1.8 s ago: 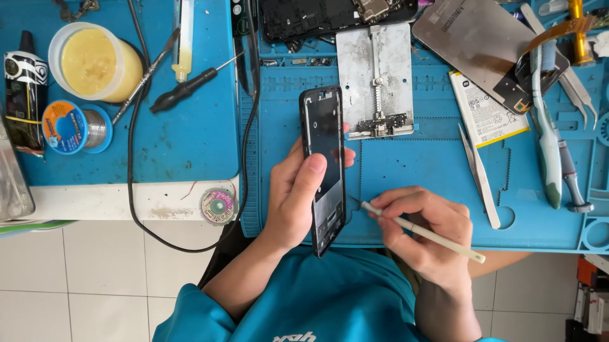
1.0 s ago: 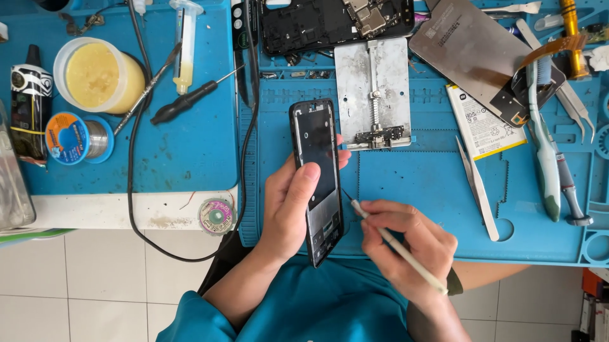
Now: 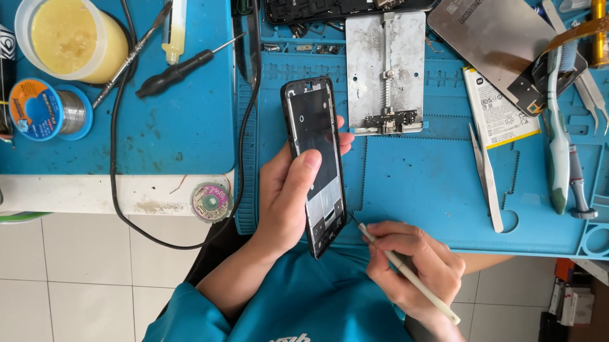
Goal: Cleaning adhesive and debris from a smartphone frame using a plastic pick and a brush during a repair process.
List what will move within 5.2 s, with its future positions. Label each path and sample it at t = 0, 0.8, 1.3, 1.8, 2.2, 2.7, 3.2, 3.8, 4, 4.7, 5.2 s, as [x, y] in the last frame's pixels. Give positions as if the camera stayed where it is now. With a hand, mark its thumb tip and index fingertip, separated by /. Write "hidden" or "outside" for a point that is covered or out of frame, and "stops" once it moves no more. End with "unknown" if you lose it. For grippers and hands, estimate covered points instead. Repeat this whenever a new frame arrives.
black smartphone frame: [315, 165] [294, 199] [278, 196] [286, 229] [286, 229] [286, 230] [291, 237] [265, 172] [265, 165] [276, 146] [272, 148]
cream-handled craft knife: [403, 269] [394, 253] [396, 253] [394, 255] [393, 259] [393, 260] [388, 257] [436, 181] [431, 169] stops
green and white toothbrush: [556, 127] [556, 127] [556, 127] [556, 127] [556, 127] [556, 127] [556, 127] [556, 127] [556, 127] [411, 243] [402, 238]
left hand: [313, 155]/[334, 124] [312, 215]/[324, 152] [296, 214]/[318, 154] [307, 228]/[328, 172] [304, 231]/[326, 171] [307, 231]/[323, 173] [311, 235]/[320, 174] [282, 178]/[271, 127] [283, 167]/[280, 121] [293, 147]/[296, 106] [292, 150]/[299, 108]
right hand: [371, 240]/[375, 247] [369, 223]/[371, 228] [365, 225]/[372, 231] [363, 226]/[369, 232] [360, 233]/[366, 241] [360, 230]/[366, 237] [359, 234]/[363, 238] [449, 171]/[445, 158] [526, 184]/[487, 142] [433, 274]/[422, 245] [432, 268]/[413, 239]

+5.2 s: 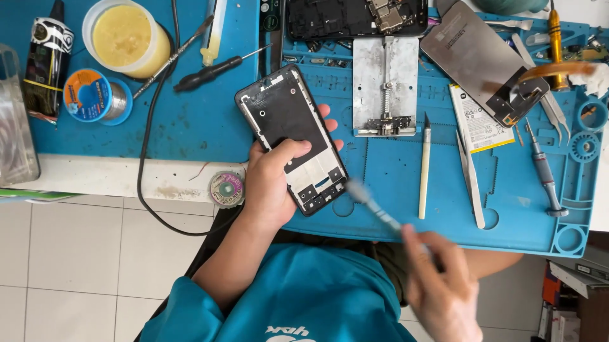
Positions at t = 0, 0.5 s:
green and white toothbrush: [400, 230] [418, 224]
right hand: [426, 257]/[409, 229] [439, 251]/[427, 225]

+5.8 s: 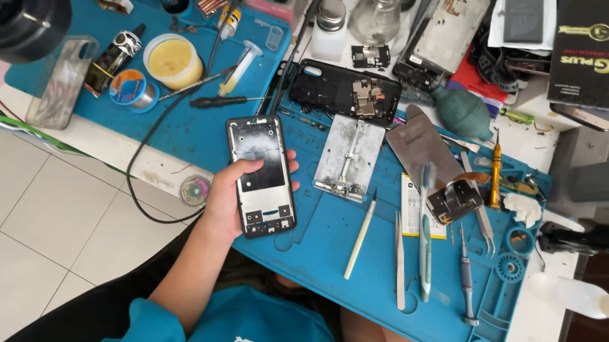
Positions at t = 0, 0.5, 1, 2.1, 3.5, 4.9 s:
black smartphone frame: [261, 176] [267, 179] [250, 203] [256, 194] [248, 230] [266, 216]
cream-handled craft knife: [361, 235] [361, 235] [361, 235] [361, 235] [350, 254] [377, 284]
left hand: [264, 158]/[285, 145] [260, 157]/[293, 150] [225, 159]/[289, 177] [224, 167]/[284, 176] [241, 180]/[297, 217] [274, 241]/[261, 200]

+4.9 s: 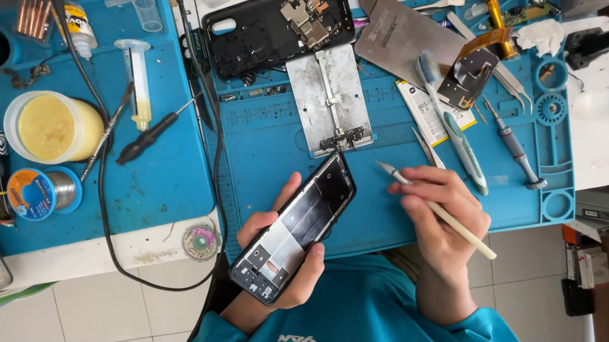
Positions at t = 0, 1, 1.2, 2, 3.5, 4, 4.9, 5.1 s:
black smartphone frame: [295, 228] [294, 227] [293, 227] [300, 231] [316, 248] [316, 249] [324, 257] [324, 258]
cream-handled craft knife: [438, 210] [418, 225] [416, 224] [417, 234] [409, 244] [410, 244] [411, 247] [417, 247]
left hand: [320, 244]/[280, 219] [322, 244]/[278, 209] [322, 243]/[278, 208] [327, 244]/[287, 226] [339, 252]/[308, 256] [338, 253]/[306, 257] [340, 255]/[318, 264] [340, 255]/[319, 265]
right hand: [412, 201]/[404, 191] [371, 201]/[380, 202] [369, 201]/[378, 202] [374, 206]/[387, 215] [371, 210]/[385, 225] [367, 213]/[381, 221] [367, 214]/[382, 226] [368, 218]/[383, 229]

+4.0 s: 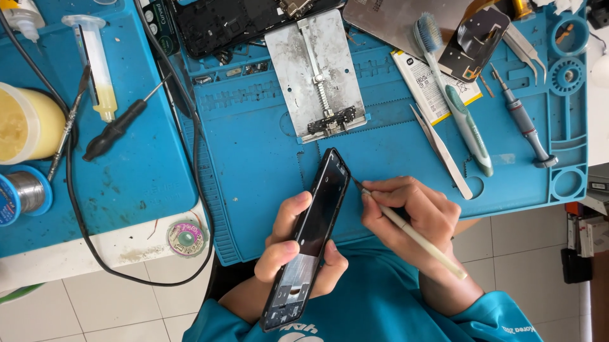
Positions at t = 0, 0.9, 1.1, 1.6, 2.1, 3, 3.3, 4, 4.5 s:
black smartphone frame: [307, 239] [316, 248] [316, 248] [317, 249] [316, 248] [315, 245] [317, 247] stops
left hand: [331, 242]/[295, 250] [335, 243]/[309, 257] [334, 243]/[309, 257] [336, 243]/[311, 258] [335, 242]/[308, 257] [335, 241]/[304, 255] [337, 242]/[309, 255] [334, 243]/[312, 260] [333, 244]/[311, 262]

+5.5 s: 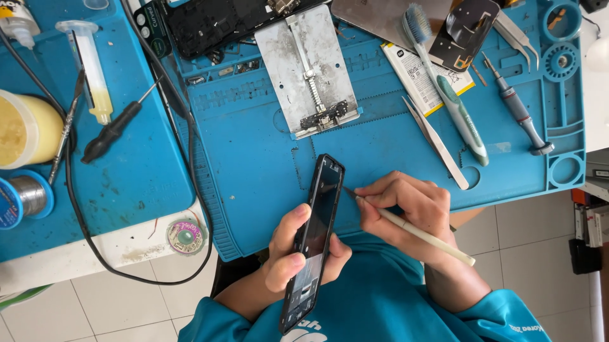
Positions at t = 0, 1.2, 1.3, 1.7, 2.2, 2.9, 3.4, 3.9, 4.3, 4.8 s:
cream-handled craft knife: [408, 227] [409, 242] [410, 240] [406, 237] [406, 237] [405, 261] [405, 216] [407, 209] [404, 218] [403, 218]
left hand: [334, 239]/[301, 255] [334, 237]/[304, 255] [334, 236]/[305, 255] [335, 237]/[303, 253] [329, 230]/[306, 255] [334, 230]/[307, 254] [324, 227]/[304, 251] stops
right hand: [358, 202]/[373, 208] [355, 212]/[372, 222] [356, 213]/[370, 219] [357, 212]/[373, 220] [355, 212]/[370, 219] [353, 233]/[368, 241] [357, 190]/[368, 192] [358, 188]/[371, 192] [355, 193]/[372, 200] [356, 191]/[372, 200]

